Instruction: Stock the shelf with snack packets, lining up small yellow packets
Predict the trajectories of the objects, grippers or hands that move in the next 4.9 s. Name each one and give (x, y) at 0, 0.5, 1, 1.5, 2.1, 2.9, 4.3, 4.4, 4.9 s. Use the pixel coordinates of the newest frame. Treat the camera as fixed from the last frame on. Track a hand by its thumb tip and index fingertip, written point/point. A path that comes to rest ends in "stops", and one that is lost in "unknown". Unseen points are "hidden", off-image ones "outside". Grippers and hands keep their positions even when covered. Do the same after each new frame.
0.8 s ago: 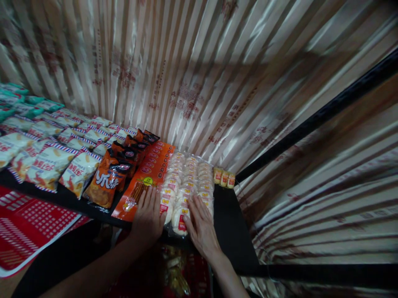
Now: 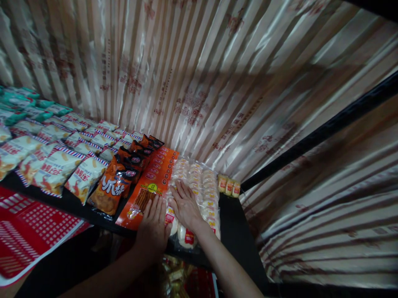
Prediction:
left hand: (168, 222)/(166, 203) (168, 218)/(166, 199) (169, 213)/(166, 197) (168, 214)/(167, 198) (162, 198)/(161, 185) (159, 198)/(161, 184) outside/(200, 285) outside/(199, 282) (200, 286)/(210, 263)
right hand: (171, 200)/(170, 187) (172, 197)/(172, 184) (171, 195)/(173, 182) (172, 193)/(174, 180) (174, 179)/(175, 169) (169, 158)/(170, 158) (237, 277)/(230, 253) (237, 276)/(230, 252) (235, 260)/(227, 241)

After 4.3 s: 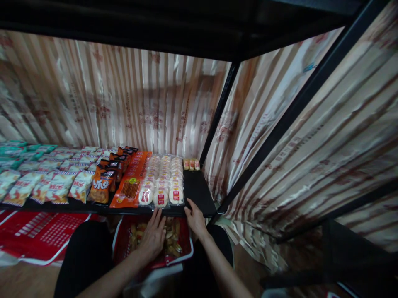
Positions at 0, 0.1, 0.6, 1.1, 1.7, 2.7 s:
left hand: (162, 229)/(167, 218) (162, 228)/(166, 217) (166, 218)/(171, 206) (167, 212)/(171, 200) (166, 210)/(168, 197) (154, 203)/(152, 192)
right hand: (187, 207)/(186, 199) (187, 207)/(186, 199) (187, 200)/(185, 194) (183, 197)/(181, 188) (179, 194)/(182, 185) (174, 195)/(176, 186)

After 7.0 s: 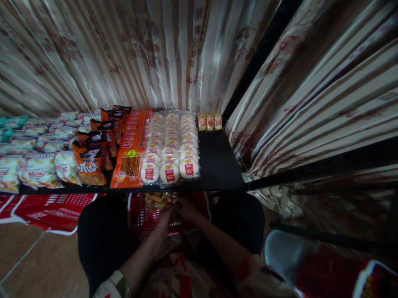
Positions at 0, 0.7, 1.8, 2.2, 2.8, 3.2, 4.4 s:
small yellow snack packet: hidden (179, 211) (193, 193) (190, 191) (198, 185) (207, 171) (209, 129)
left hand: (179, 203)/(176, 207) (182, 217)/(179, 208) (194, 196)/(189, 191) (193, 190)/(188, 188) (197, 180)/(193, 178) (210, 170)/(205, 167) (214, 136)/(214, 128)

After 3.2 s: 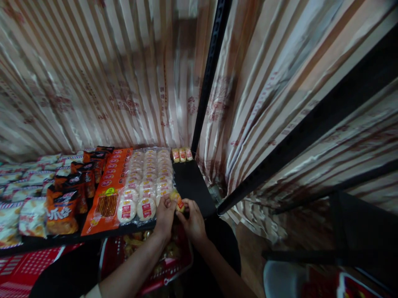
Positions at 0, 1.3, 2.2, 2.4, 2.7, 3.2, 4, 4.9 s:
small yellow snack packet: (177, 200) (179, 161) (183, 161) (183, 162) (182, 164) (182, 164) hidden hidden
left hand: (177, 199)/(174, 197) (183, 167)/(182, 161) (177, 160)/(182, 157) (178, 160)/(182, 158) (180, 161)/(183, 159) (179, 161)/(179, 160) (183, 159)/(184, 157) (183, 161)/(184, 159)
right hand: (180, 212)/(181, 204) (182, 169)/(180, 161) (185, 168)/(185, 164) (185, 167)/(186, 165) (184, 167)/(183, 162) (182, 168)/(181, 164) (180, 170)/(178, 165) (181, 170)/(180, 167)

